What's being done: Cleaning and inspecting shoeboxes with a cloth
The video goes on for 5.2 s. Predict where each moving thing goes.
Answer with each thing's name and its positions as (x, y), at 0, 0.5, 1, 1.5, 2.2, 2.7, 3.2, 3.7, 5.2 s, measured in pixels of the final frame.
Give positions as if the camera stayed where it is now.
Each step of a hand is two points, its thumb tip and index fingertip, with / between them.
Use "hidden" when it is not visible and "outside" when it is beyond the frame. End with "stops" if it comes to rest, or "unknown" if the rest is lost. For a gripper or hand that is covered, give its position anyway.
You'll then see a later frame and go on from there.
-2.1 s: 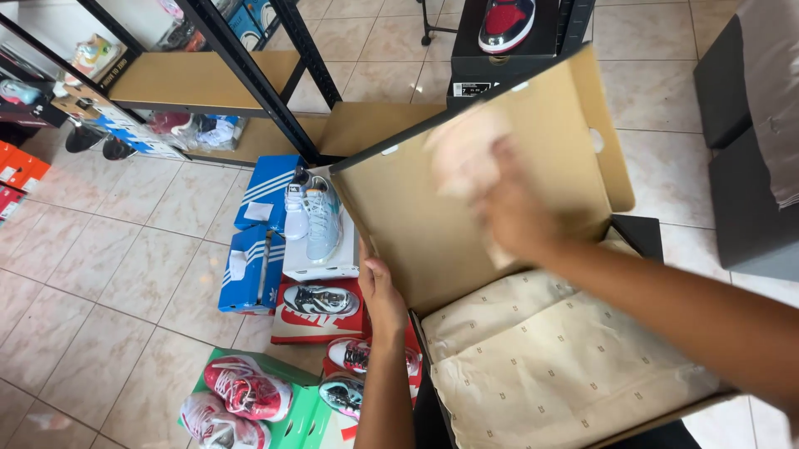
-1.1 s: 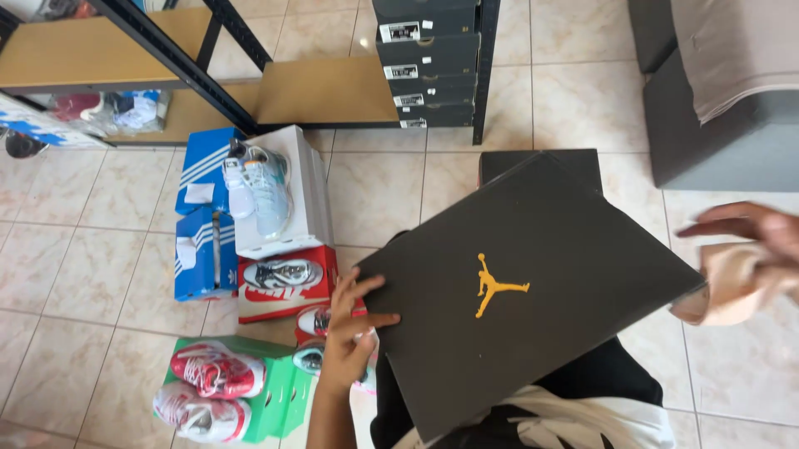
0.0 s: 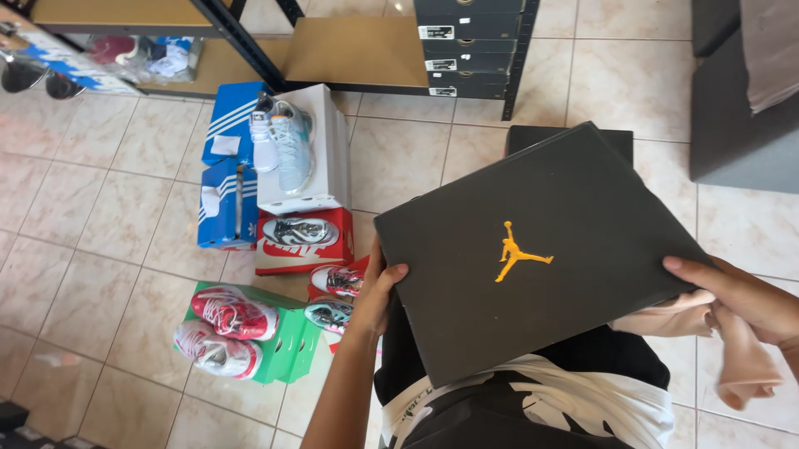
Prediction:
black Jordan shoebox: (531, 252) (539, 254) (421, 245) (358, 216) (337, 63) (364, 53) (380, 41) (385, 38) (381, 52)
beige cloth: (712, 331) (694, 321) (561, 229) (460, 287) (394, 107) (388, 105) (406, 132) hidden (553, 128)
left hand: (403, 273)/(388, 226) (384, 259)/(381, 223) (326, 310)/(340, 292) (297, 297)/(298, 284) (307, 123)/(322, 134) (346, 106)/(342, 122) (361, 78)/(349, 109) (364, 68)/(356, 100) (483, 96)/(489, 92)
right hand: (673, 261)/(669, 277) (690, 264)/(668, 276) (563, 174)/(562, 162) (422, 243)/(427, 222) (359, 62)/(386, 65) (375, 92)/(379, 57) (392, 111)/(388, 86) (395, 115)/(388, 89) (568, 71)/(572, 71)

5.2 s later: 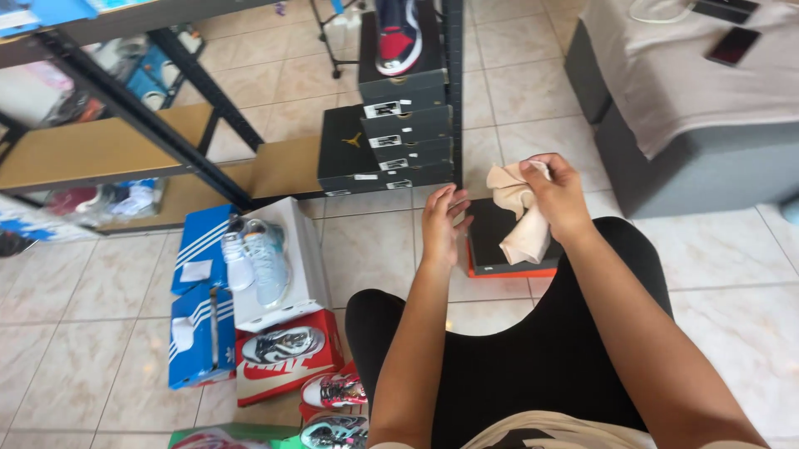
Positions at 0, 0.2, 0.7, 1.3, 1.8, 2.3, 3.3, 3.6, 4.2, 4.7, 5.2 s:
black Jordan shoebox: (499, 234) (499, 234) (517, 234) (514, 236) (478, 312) (458, 351) (471, 369) (485, 368) (479, 362) stops
beige cloth: (521, 210) (544, 222) (568, 236) (568, 252) (582, 327) (446, 323) (447, 325) (435, 345) (424, 380) (393, 395) (398, 395)
left hand: (449, 191)/(453, 185) (456, 209)/(456, 207) (471, 236)/(451, 240) (467, 226)/(456, 235) (388, 357)/(378, 330) (391, 416)/(355, 369) (386, 435)/(360, 383) (390, 441)/(368, 386) (399, 429)/(352, 385) (384, 432)/(358, 382) (385, 427)/(366, 377)
right hand: (519, 162)/(523, 161) (542, 178)/(555, 179) (565, 215)/(578, 202) (563, 222)/(569, 225) (572, 290)/(574, 254) (431, 349)/(421, 305) (392, 320)/(416, 311) (388, 353)/(390, 329) outside/(423, 393) outside/(389, 422) outside/(401, 412)

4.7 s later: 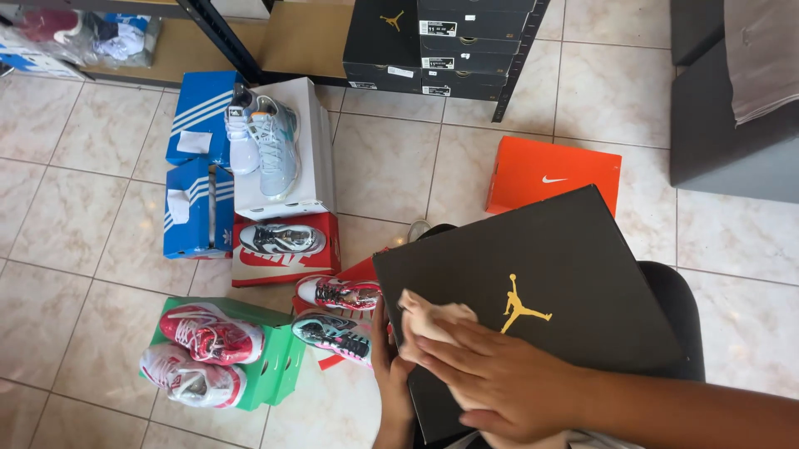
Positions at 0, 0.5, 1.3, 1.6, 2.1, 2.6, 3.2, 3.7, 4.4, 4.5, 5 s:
black Jordan shoebox: (524, 309) (524, 303) (496, 304) (483, 295) (486, 298) (536, 331) (540, 327) (559, 341) (518, 279) (490, 250) (481, 221)
beige cloth: (437, 324) (439, 324) (626, 267) (676, 283) (634, 227) (577, 212) (492, 270) (511, 275) (698, 185) (715, 216) (439, 350)
left hand: (413, 357)/(385, 299) (413, 351)/(394, 296) (397, 360)/(389, 315) (382, 349)/(370, 303) (388, 341)/(387, 301) (427, 371)/(403, 304) (421, 370)/(394, 303) (435, 362)/(419, 301) (401, 330)/(389, 278) (390, 313)/(378, 273) (378, 274)/(392, 271)
right hand: (462, 406)/(429, 351) (470, 406)/(439, 342) (590, 285)/(585, 223) (688, 352)/(586, 234) (632, 250)/(575, 183) (603, 230)/(581, 203) (413, 237)/(419, 248) (438, 239)/(448, 252) (744, 184)/(731, 163) (759, 225)/(747, 199) (458, 360)/(441, 356)

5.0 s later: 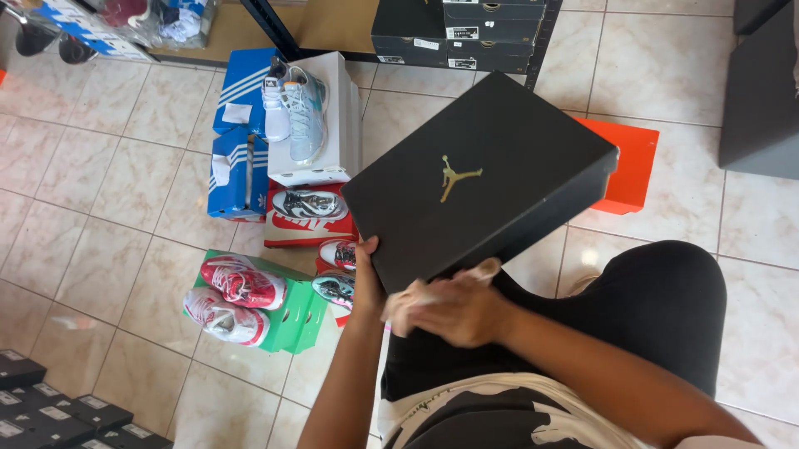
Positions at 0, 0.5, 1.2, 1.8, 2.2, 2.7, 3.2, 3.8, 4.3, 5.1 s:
black Jordan shoebox: (474, 185) (465, 183) (465, 173) (456, 171) (476, 188) (434, 186) (460, 183) (449, 191) (448, 191) (443, 181)
beige cloth: (418, 299) (483, 245) (547, 179) (514, 263) (515, 284) (525, 206) (472, 221) (542, 163) (525, 289) (505, 309)
left hand: (371, 229)/(389, 231) (381, 242)/(374, 228) (388, 232)/(357, 220) (389, 242)/(353, 231) (448, 250)/(374, 223) (447, 183)/(445, 149) (450, 148)/(438, 130) (443, 151)/(426, 135) (455, 152)/(421, 141) (494, 158)/(457, 132)
right hand: (437, 310)/(419, 304) (477, 261)/(491, 239) (522, 196)/(556, 156) (530, 257)/(528, 231) (521, 218)/(515, 212) (496, 160)/(505, 157) (447, 255)/(438, 233) (523, 190)/(517, 159) (559, 248)/(551, 225) (498, 252)/(519, 225)

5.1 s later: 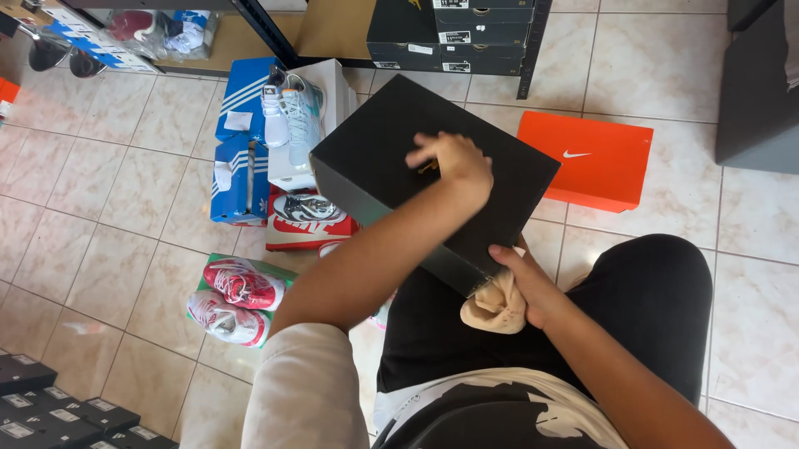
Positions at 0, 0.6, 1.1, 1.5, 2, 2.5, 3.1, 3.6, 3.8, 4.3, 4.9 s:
black Jordan shoebox: (434, 181) (447, 200) (435, 207) (443, 202) (419, 224) (445, 217) (452, 194) (475, 179) (474, 174) (472, 176) (489, 248)
beige cloth: (496, 303) (581, 209) (486, 194) (425, 245) (456, 274) (560, 297) (555, 286) (506, 252) (479, 252) (526, 200) (575, 340)
left hand: (484, 157)/(448, 133) (456, 123)/(431, 138) (428, 126)/(404, 143) (418, 126)/(403, 146) (367, 156)/(358, 165) (373, 194)/(360, 169) (426, 134)/(419, 119) (439, 128)/(429, 118) (431, 129)/(421, 121) (415, 134)/(398, 129) (414, 356)/(388, 281)
right hand: (486, 246)/(510, 222) (595, 197)/(614, 165) (456, 217)/(466, 179) (417, 268)/(406, 232) (434, 309)/(454, 239) (580, 228)/(543, 212) (571, 216)/(548, 208) (418, 256)/(399, 225) (406, 262)/(379, 240) (482, 235)/(501, 188) (594, 291)/(585, 245)

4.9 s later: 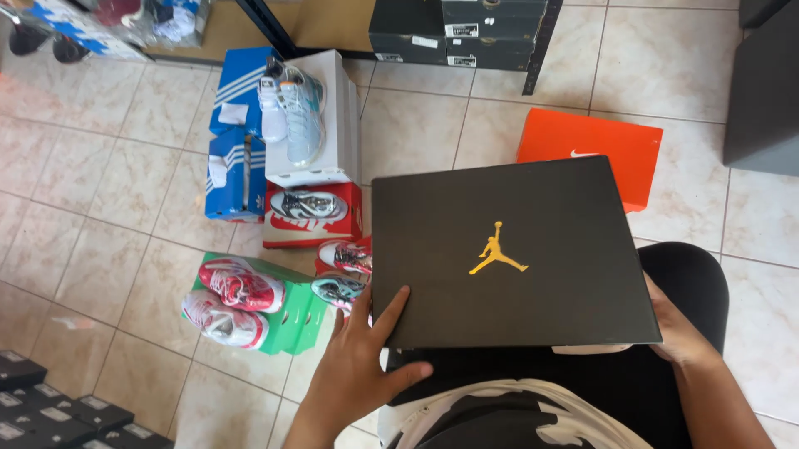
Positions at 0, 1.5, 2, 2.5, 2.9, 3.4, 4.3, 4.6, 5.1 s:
black Jordan shoebox: (506, 252) (454, 238) (482, 224) (463, 226) (468, 225) (460, 227) (511, 308) (494, 287) (476, 275)
beige cloth: (589, 349) (581, 128) (390, 125) (375, 120) (492, 61) (520, 33) (753, 305) (659, 333) (635, 321)
left hand: (428, 364)/(402, 284) (280, 83)/(265, 47) (316, 80)/(310, 57) (297, 88)/(291, 58) (307, 79)/(304, 53) (297, 84)/(296, 58) (393, 420)/(412, 397) (390, 427)/(415, 388) (368, 336)/(346, 287)
right hand: (611, 299)/(602, 252) (583, 149)/(612, 108) (359, 188)/(339, 157) (350, 183)/(336, 152) (461, 117)/(446, 80) (492, 105)/(480, 57) (758, 227)/(672, 223) (615, 275)/(609, 287) (601, 260)/(588, 265)

